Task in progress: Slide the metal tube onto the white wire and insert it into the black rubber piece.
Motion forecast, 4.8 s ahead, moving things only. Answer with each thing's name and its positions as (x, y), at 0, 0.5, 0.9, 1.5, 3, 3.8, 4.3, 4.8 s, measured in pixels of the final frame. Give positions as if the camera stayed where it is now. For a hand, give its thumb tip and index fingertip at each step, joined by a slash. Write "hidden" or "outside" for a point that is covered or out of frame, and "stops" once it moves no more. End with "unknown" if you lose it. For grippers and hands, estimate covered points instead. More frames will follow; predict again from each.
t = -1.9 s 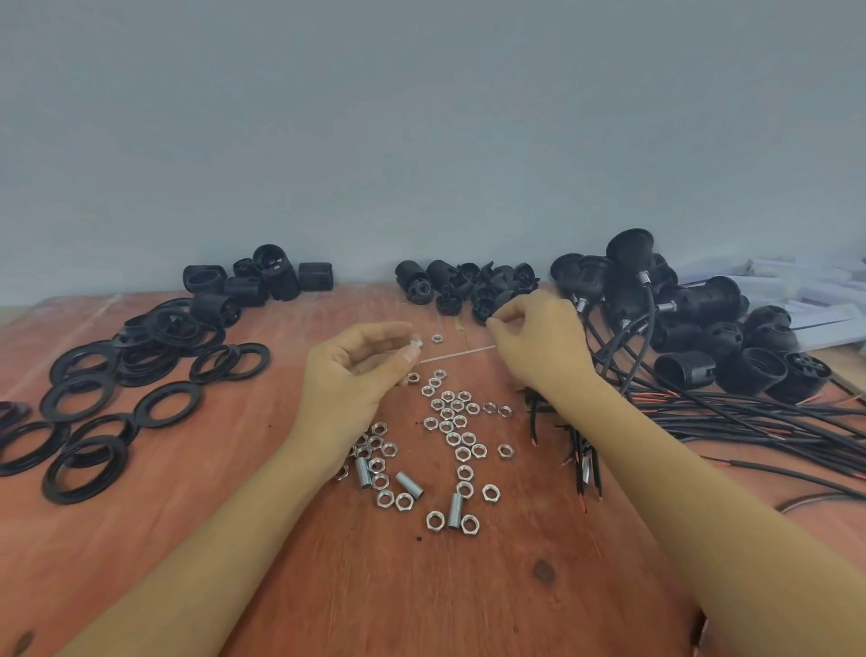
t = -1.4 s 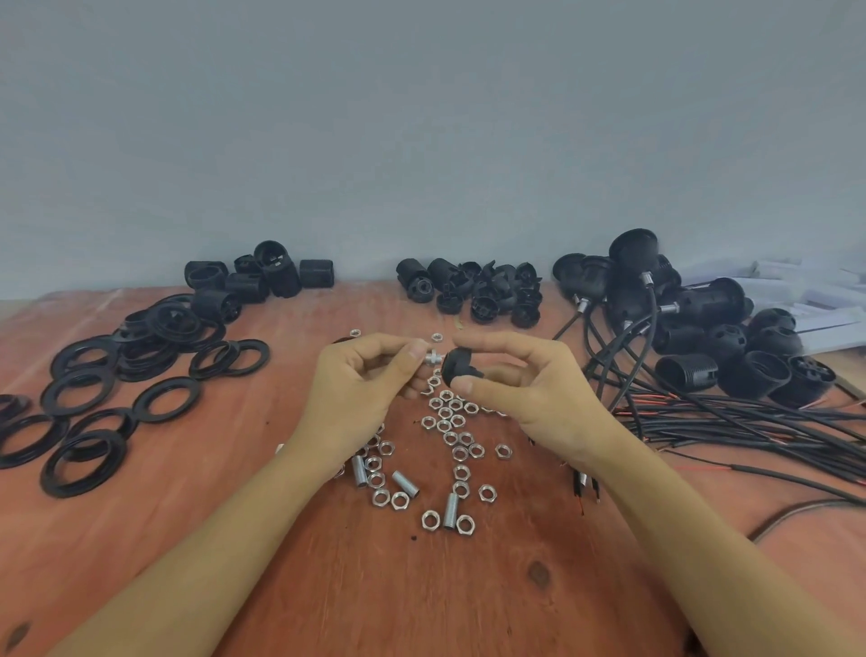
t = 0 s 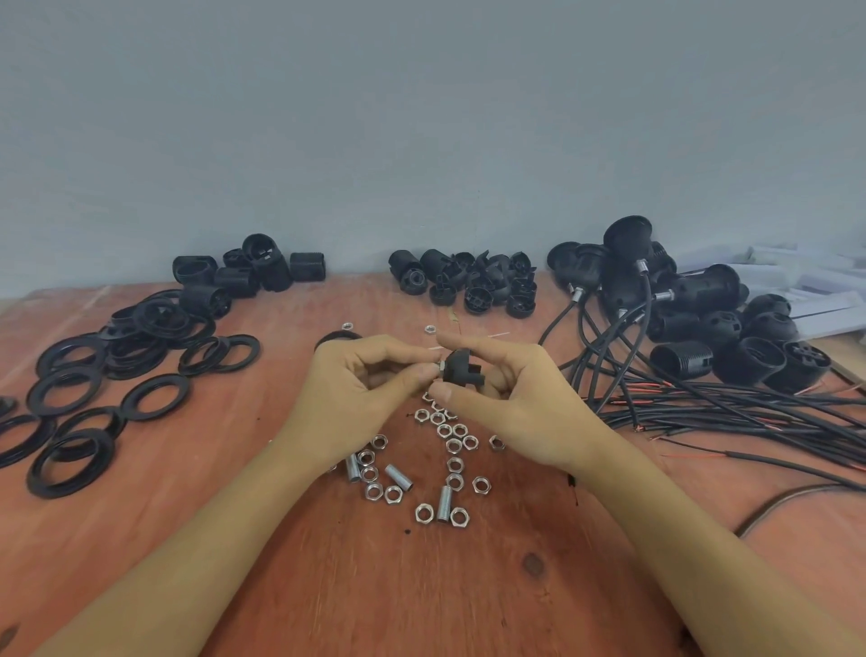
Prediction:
threaded metal tube with nut: (441, 366) (433, 364) (433, 359) (425, 346) (428, 358) (427, 358) (359, 322) (364, 322)
black socket cap: (460, 367) (449, 371) (448, 360) (444, 344) (445, 354) (444, 353) (370, 299) (376, 298)
black two-core cable: hidden hidden hidden hidden hidden (542, 411) (514, 354) (492, 366)
black socket cap: hidden hidden hidden hidden (518, 380) (478, 381) (494, 389) (494, 389)
threaded metal tube: hidden hidden hidden (580, 462) (571, 468) (551, 478) (572, 478) (572, 478)
left hand: (433, 371)/(441, 353) (428, 368)/(436, 349) (427, 366)/(433, 350) (420, 355)/(428, 339) (422, 357)/(428, 347) (420, 354)/(426, 346) (358, 308)/(379, 320) (362, 307)/(389, 305)
right hand: (440, 382)/(433, 336) (445, 352)/(443, 397) (445, 348)/(453, 409) (495, 310)/(495, 379) (594, 407)/(597, 403) (521, 426)/(511, 411) (477, 347)/(471, 336) (445, 352)/(456, 313)

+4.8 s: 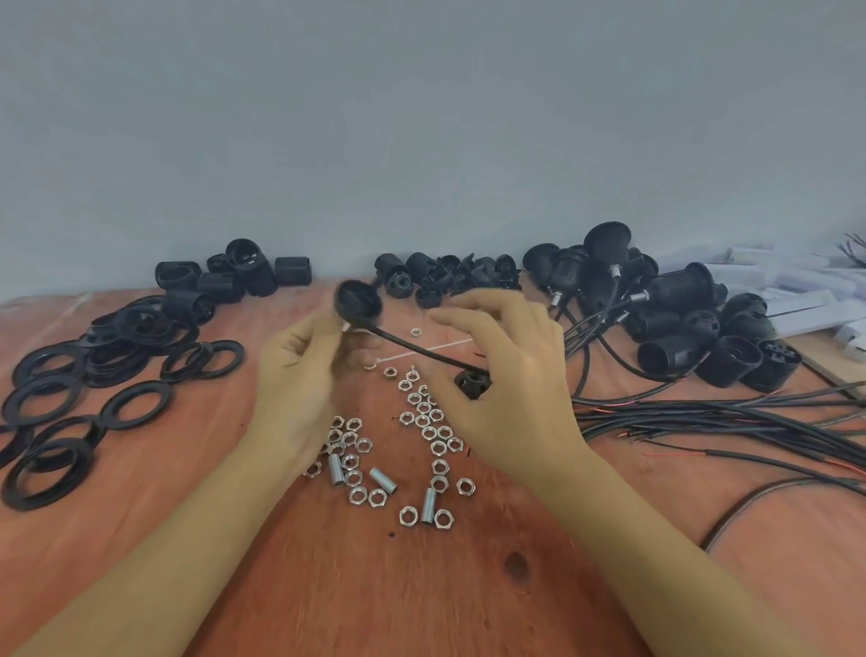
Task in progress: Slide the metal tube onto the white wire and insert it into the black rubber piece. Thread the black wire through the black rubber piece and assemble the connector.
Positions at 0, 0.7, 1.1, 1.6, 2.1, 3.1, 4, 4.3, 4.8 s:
threaded metal tube with nut: (345, 326) (282, 310) (347, 340) hidden hidden hidden hidden hidden (466, 443)
black socket cap: (357, 302) (268, 286) (354, 313) (390, 333) (384, 334) hidden (432, 382) (443, 392) (471, 407)
black two-core cable: (474, 368) (460, 280) (508, 280) (570, 309) (554, 298) (488, 305) (466, 330) (430, 411) (455, 477)
left hand: (343, 312)/(371, 309) (293, 298)/(300, 298) (357, 318)/(381, 322) (371, 329)/(402, 334) (369, 329)/(398, 338) unknown
right hand: (426, 355)/(437, 316) (429, 302)/(412, 288) (434, 298)/(412, 312) (481, 291)/(449, 312) (481, 297)/(450, 320) (454, 313)/(411, 339) (423, 329)/(391, 340) (428, 340)/(406, 363) (461, 308)/(426, 337)

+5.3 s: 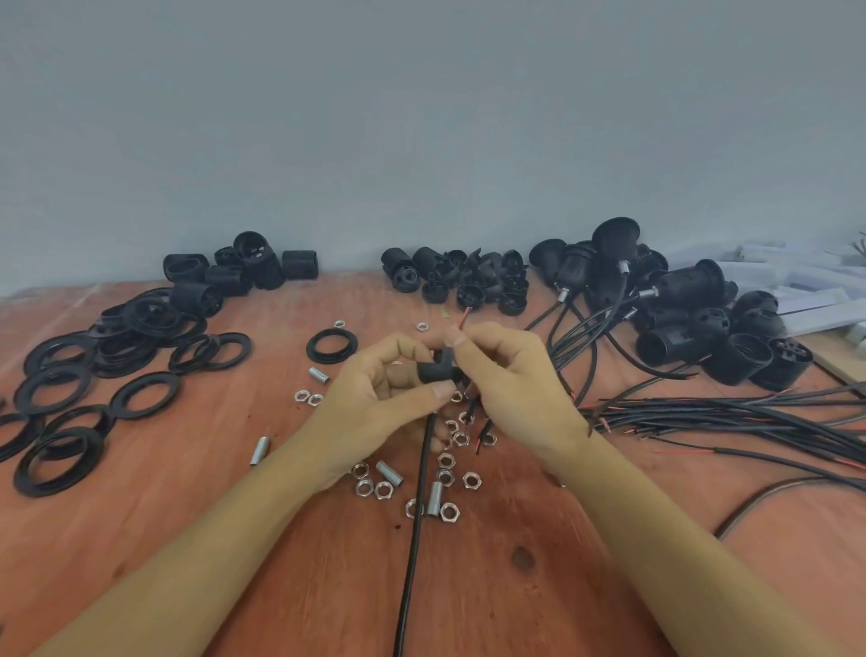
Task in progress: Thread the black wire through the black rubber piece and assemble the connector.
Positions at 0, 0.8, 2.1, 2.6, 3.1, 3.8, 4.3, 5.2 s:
black socket cap: (436, 370) (405, 373) hidden hidden (280, 343) (252, 337) (276, 341) (350, 379)
black two-core cable: (422, 481) (368, 503) hidden hidden (278, 490) (271, 485) (273, 495) (314, 522)
black threaded socket body: (185, 268) (185, 268) (185, 268) (185, 268) (185, 268) (233, 255) (379, 277) (425, 357)
bunch of black socket bodies: (230, 275) (230, 275) (184, 291) (188, 275) (285, 279) (334, 273) stops
left hand: (451, 390)/(436, 376) (441, 361)/(443, 379) unknown
right hand: (449, 328)/(425, 344) (436, 344)/(445, 360) (178, 271)/(175, 253) (164, 297)/(164, 274) (263, 289)/(261, 273) (248, 257)/(244, 242) (397, 257)/(382, 270) (449, 303)/(428, 375)

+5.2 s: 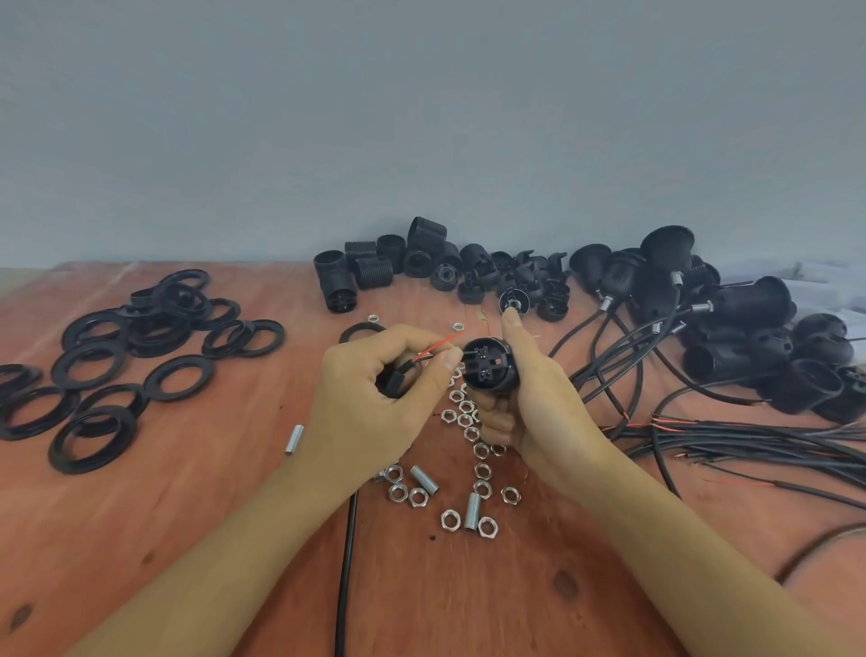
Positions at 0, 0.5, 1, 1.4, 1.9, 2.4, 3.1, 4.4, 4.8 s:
black socket cap: (394, 379) (396, 380) (397, 377) (395, 374) (390, 372) (400, 390) (391, 379) (417, 405) (412, 396)
black two-core cable: (350, 528) (346, 530) (348, 532) (346, 533) (346, 535) (347, 544) (347, 536) (352, 552) (355, 547)
left hand: (453, 351)/(457, 358) (447, 353)/(451, 361) (438, 344)/(439, 354) (444, 344)/(447, 356) (438, 345)/(440, 356) (440, 351)/(442, 354) (431, 342)/(440, 343) (464, 364)/(468, 366) (463, 370)/(471, 380)
right hand: (499, 306)/(474, 381) (496, 315)/(461, 345) (493, 324)/(473, 339) (483, 337)/(469, 315) (481, 331)/(468, 309) (470, 345)/(467, 335) (504, 309)/(490, 374) (508, 310)/(472, 380) (509, 307)/(473, 379)

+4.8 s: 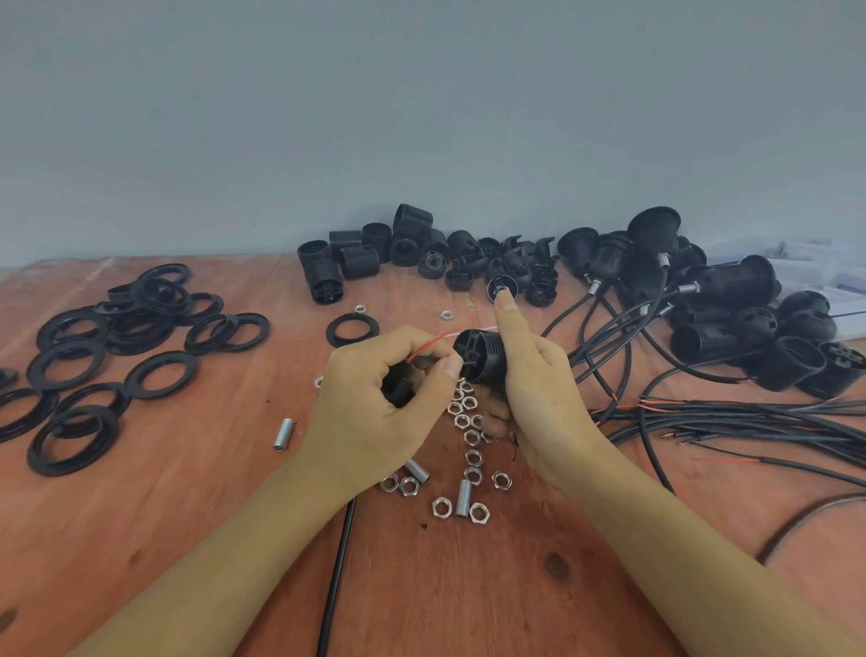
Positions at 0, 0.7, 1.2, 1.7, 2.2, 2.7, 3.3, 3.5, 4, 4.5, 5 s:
black socket cap: (399, 385) (383, 369) (386, 379) (394, 386) (395, 382) (399, 383) (384, 375) (386, 380) (386, 379) (384, 376) (416, 391)
black two-core cable: (345, 538) (336, 530) (327, 534) (336, 539) (336, 538) (336, 541) (342, 530) (341, 536) (351, 534) (362, 529) (352, 541)
black threaded socket body: (482, 356) (462, 402) (462, 394) (481, 360) (476, 359) (482, 358) (481, 346) (477, 351) (476, 346) (491, 350) (506, 368)
left hand: (451, 356)/(458, 366) (431, 341)/(434, 351) (426, 344)/(429, 349) (443, 343)/(445, 353) (440, 345)/(443, 352) (441, 346)/(442, 350) (435, 345)/(443, 348) (433, 348)/(441, 345) (435, 343)/(441, 341) (430, 333)/(435, 327) (465, 371)/(472, 369)
right hand: (495, 291)/(462, 366) (441, 341)/(441, 364) (454, 336)/(454, 352) (463, 327)/(440, 331) (466, 318)/(435, 336) (463, 315)/(455, 338) (471, 316)/(461, 306) (461, 324)/(454, 309) (467, 325)/(454, 304) (482, 322)/(484, 329) (499, 342)/(494, 327)

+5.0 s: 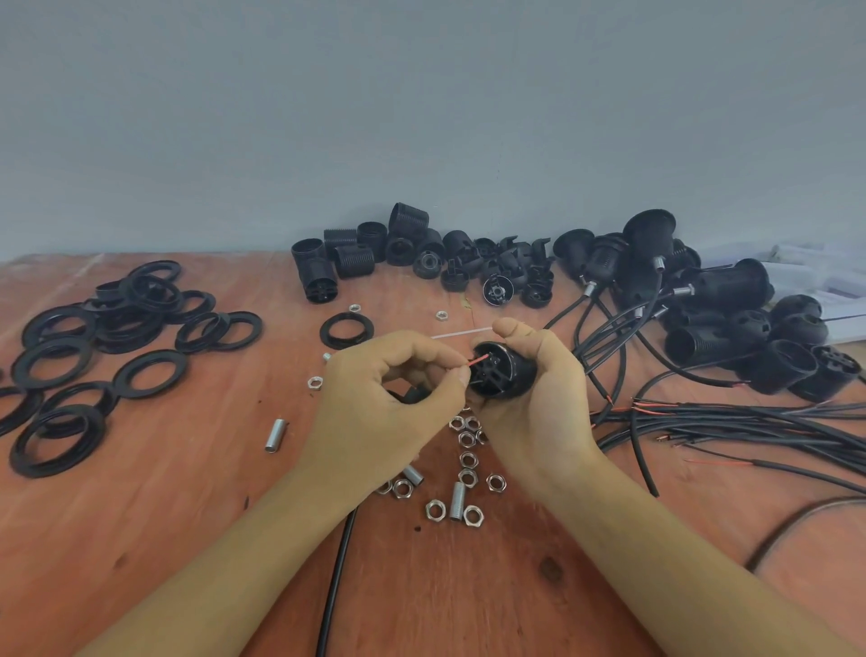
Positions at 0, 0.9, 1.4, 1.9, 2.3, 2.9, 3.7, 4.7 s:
black two-core cable: (344, 545) (345, 545) (334, 551) (335, 552) (336, 547) (346, 552) (332, 560) (326, 552)
black threaded socket body: (501, 370) (488, 369) (485, 370) (485, 369) (480, 369) (491, 373) (494, 376) (484, 370)
left hand: (460, 373)/(467, 371) (455, 363)/(456, 365) (439, 364)/(442, 362) (443, 359)/(442, 361) (442, 361)/(443, 363) (450, 351)/(454, 354) (455, 364)/(456, 370) (442, 362)/(452, 365)
right hand: (494, 344)/(489, 328) (486, 342)/(471, 340) (476, 340)/(463, 334) (477, 339)/(468, 327) (478, 339)/(466, 328) (485, 337)/(483, 323) (484, 342)/(488, 320) (485, 345)/(475, 322)

